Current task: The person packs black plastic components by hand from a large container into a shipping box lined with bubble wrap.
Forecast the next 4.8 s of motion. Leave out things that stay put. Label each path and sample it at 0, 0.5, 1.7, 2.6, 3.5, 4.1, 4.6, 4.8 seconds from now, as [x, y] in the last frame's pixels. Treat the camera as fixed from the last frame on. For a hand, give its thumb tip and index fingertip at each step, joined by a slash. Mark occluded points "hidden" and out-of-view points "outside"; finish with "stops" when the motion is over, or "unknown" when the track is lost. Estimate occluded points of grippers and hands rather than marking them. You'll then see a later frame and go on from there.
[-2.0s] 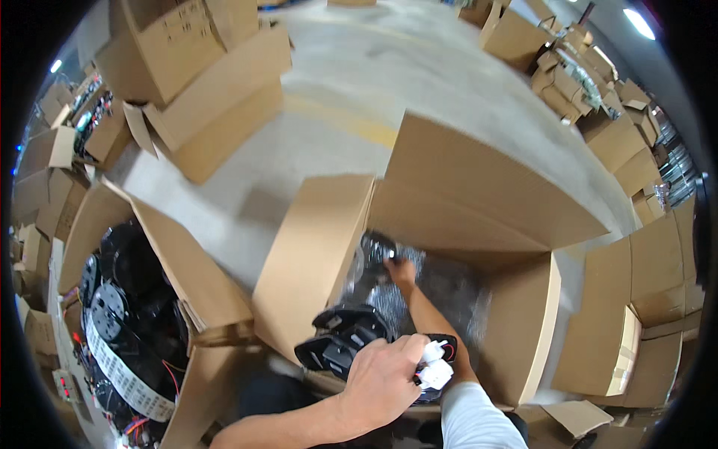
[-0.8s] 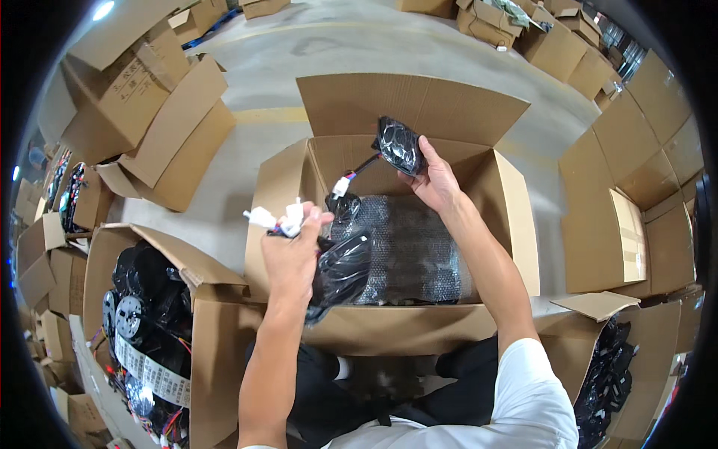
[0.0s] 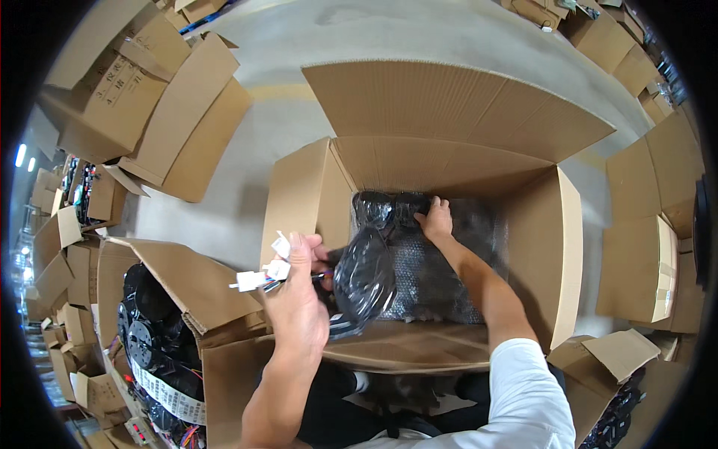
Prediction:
black plastic component in clear wrap: hidden [392, 254] [451, 221] stops
black plastic component in clear wrap: hidden hidden hidden [462, 239] [493, 219] [485, 222] stops
bunch of wrapped black components with white connectors: [359, 281] [385, 340] [362, 311] [395, 329] [415, 340] [436, 336] [438, 338] [443, 325]
left hand: [294, 237]/[313, 241] [344, 271]/[355, 269] [304, 264]/[323, 254] [422, 306]/[387, 280] [418, 300]/[409, 288] [446, 285]/[436, 276] [490, 268]/[470, 266] [501, 266]/[480, 262]
right hand: [415, 213]/[431, 202] [431, 250]/[401, 248] [421, 228]/[422, 235] [496, 240]/[487, 231] [494, 216]/[508, 201] [477, 253]/[478, 238] [449, 336]/[449, 312] [452, 310]/[452, 293]

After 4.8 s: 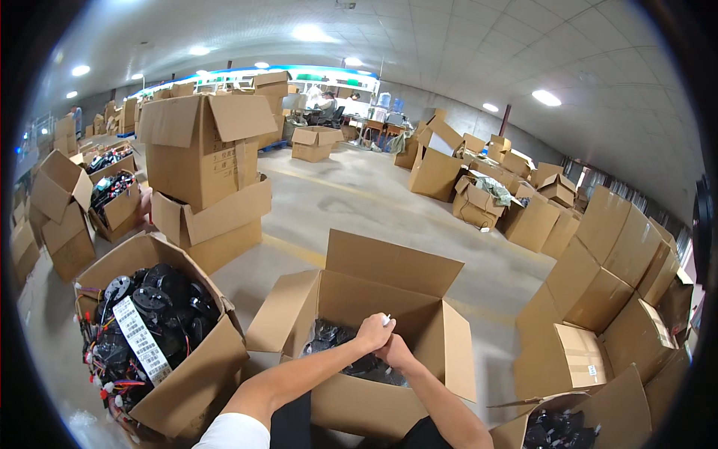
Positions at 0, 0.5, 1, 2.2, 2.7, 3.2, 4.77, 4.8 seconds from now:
bunch of wrapped black components with white connectors: [363, 361] [368, 371] [381, 367] [358, 354] [357, 354] [357, 353] [354, 345] [354, 344]
left hand: [393, 320]/[384, 325] [390, 331]/[384, 337] [398, 331]/[394, 336] [394, 333]/[390, 338] [395, 333]/[391, 337] [395, 333]/[391, 337] [393, 325]/[389, 319] [393, 325]/[389, 319]
right hand: [368, 348]/[369, 341] [377, 354]/[380, 353] [386, 354]/[387, 352] [381, 358]/[384, 351] [384, 358]/[385, 353] [383, 360]/[386, 353] [377, 332]/[369, 330] [378, 331]/[370, 330]

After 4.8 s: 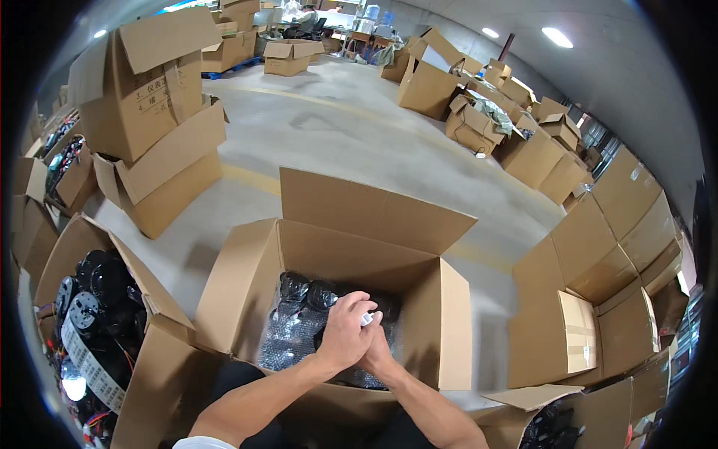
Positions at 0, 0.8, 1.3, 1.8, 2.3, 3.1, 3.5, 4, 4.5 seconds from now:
bunch of wrapped black components with white connectors: [325, 339] [322, 341] [322, 344] [325, 344] [330, 335] [330, 333] [363, 333] [367, 322] [364, 310]
left hand: [379, 317]/[373, 306] [379, 320]/[371, 309] [385, 327]/[376, 314] [397, 333]/[379, 305] [391, 328]/[377, 307] [388, 320]/[376, 306] [377, 308]/[369, 304] [377, 307]/[370, 318] [358, 298]/[370, 320]
right hand: [359, 316]/[347, 313] [342, 336]/[342, 323] [344, 339]/[344, 331] [350, 335]/[352, 325] [360, 327]/[358, 321] [367, 319]/[358, 317] [379, 308]/[381, 312] [381, 306]/[381, 307] [375, 307]/[377, 305]

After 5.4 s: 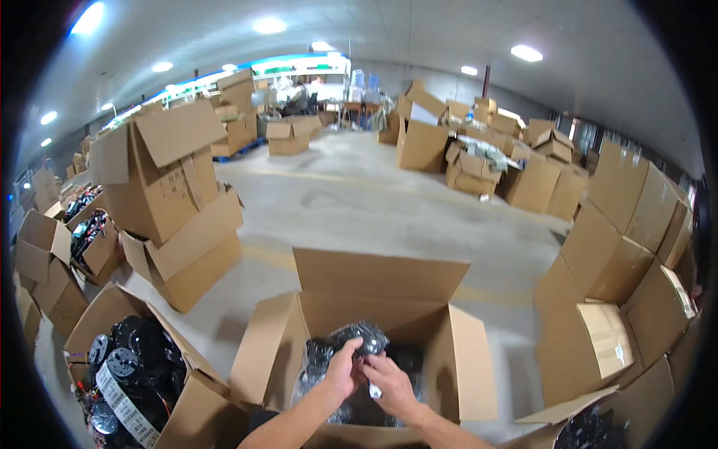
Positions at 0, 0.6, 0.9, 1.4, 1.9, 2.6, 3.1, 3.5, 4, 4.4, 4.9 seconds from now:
bunch of wrapped black components with white connectors: [359, 342] [339, 330] [364, 345] [384, 353] [390, 356] [418, 344] [358, 376] [316, 370] [327, 375] [322, 380] [320, 386]
left hand: [359, 340]/[374, 343] [344, 331]/[353, 336] [360, 342]/[361, 355] [376, 351]/[381, 357] [381, 354]/[379, 356] [346, 334]/[348, 335] [285, 311]/[291, 315] [271, 313]/[280, 317] [282, 316]/[290, 318] [301, 330]/[308, 331] [326, 327]/[328, 328]
right hand: [369, 381]/[362, 366] [372, 378]/[363, 365] [399, 355]/[387, 358] [404, 353]/[394, 353] [407, 351]/[397, 352] [432, 340]/[431, 338] [357, 367]/[364, 370] [324, 363]/[318, 367] [327, 373]/[325, 373] [320, 383]/[329, 380] [423, 404]/[430, 394]

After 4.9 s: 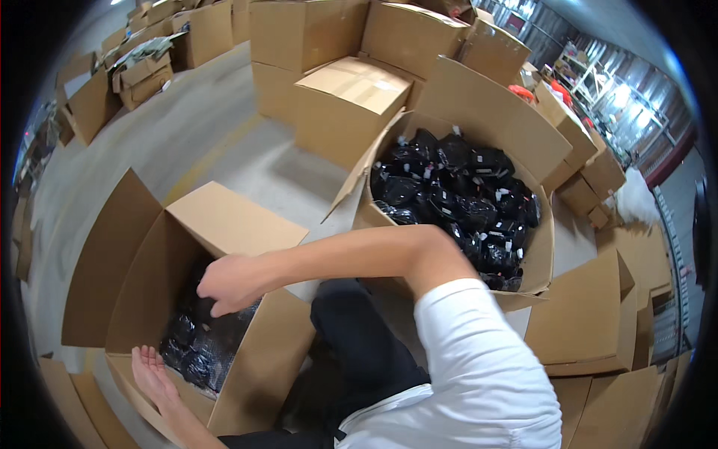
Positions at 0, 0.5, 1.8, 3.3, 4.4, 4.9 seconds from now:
bunch of wrapped black components with white connectors: [449, 196] [437, 199] [468, 144] [188, 376] [183, 386] [156, 393]
black plastic component in clear wrap: hidden hidden hidden hidden [122, 328] [209, 330]
left hand: [131, 352]/[137, 347] [143, 339]/[148, 339] [159, 318]/[163, 315] [177, 314]/[176, 314] [121, 357]/[135, 365] [96, 390]/[103, 381]
right hand: [221, 315]/[219, 297] [429, 167]/[440, 174] [484, 123]/[480, 128] [126, 294]/[140, 307] [135, 338]/[119, 312] [193, 321]/[204, 315]

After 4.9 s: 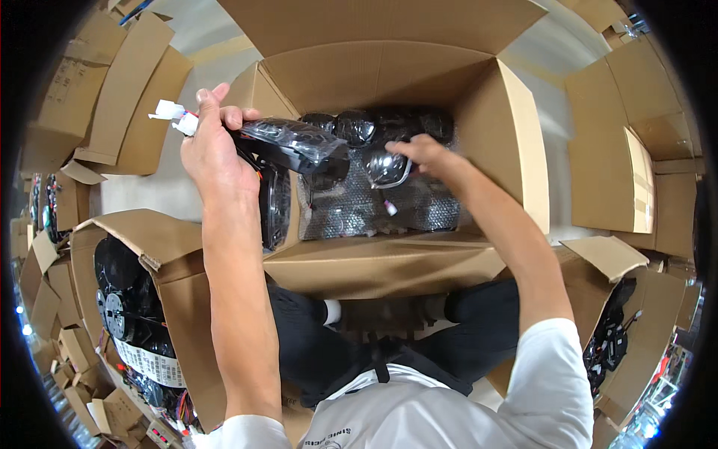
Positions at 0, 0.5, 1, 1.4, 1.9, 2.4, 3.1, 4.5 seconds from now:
bunch of wrapped black components with white connectors: [280, 163] [301, 133] [358, 153] [381, 169] [381, 158] [375, 136] [384, 147] [368, 148]
left hand: [204, 88]/[228, 87] [203, 84]/[229, 86] [272, 75]/[298, 78] [307, 86]/[332, 92] [316, 90]/[340, 101] [322, 87]/[343, 93] [333, 103]/[349, 112] [338, 99]/[342, 101]
right hand: [388, 145]/[396, 150] [367, 162]/[371, 164] [393, 176]/[379, 135] [423, 230]/[412, 167] [404, 165]/[405, 144] [405, 138]/[406, 124] [428, 147]/[422, 130] [415, 152]/[406, 143]

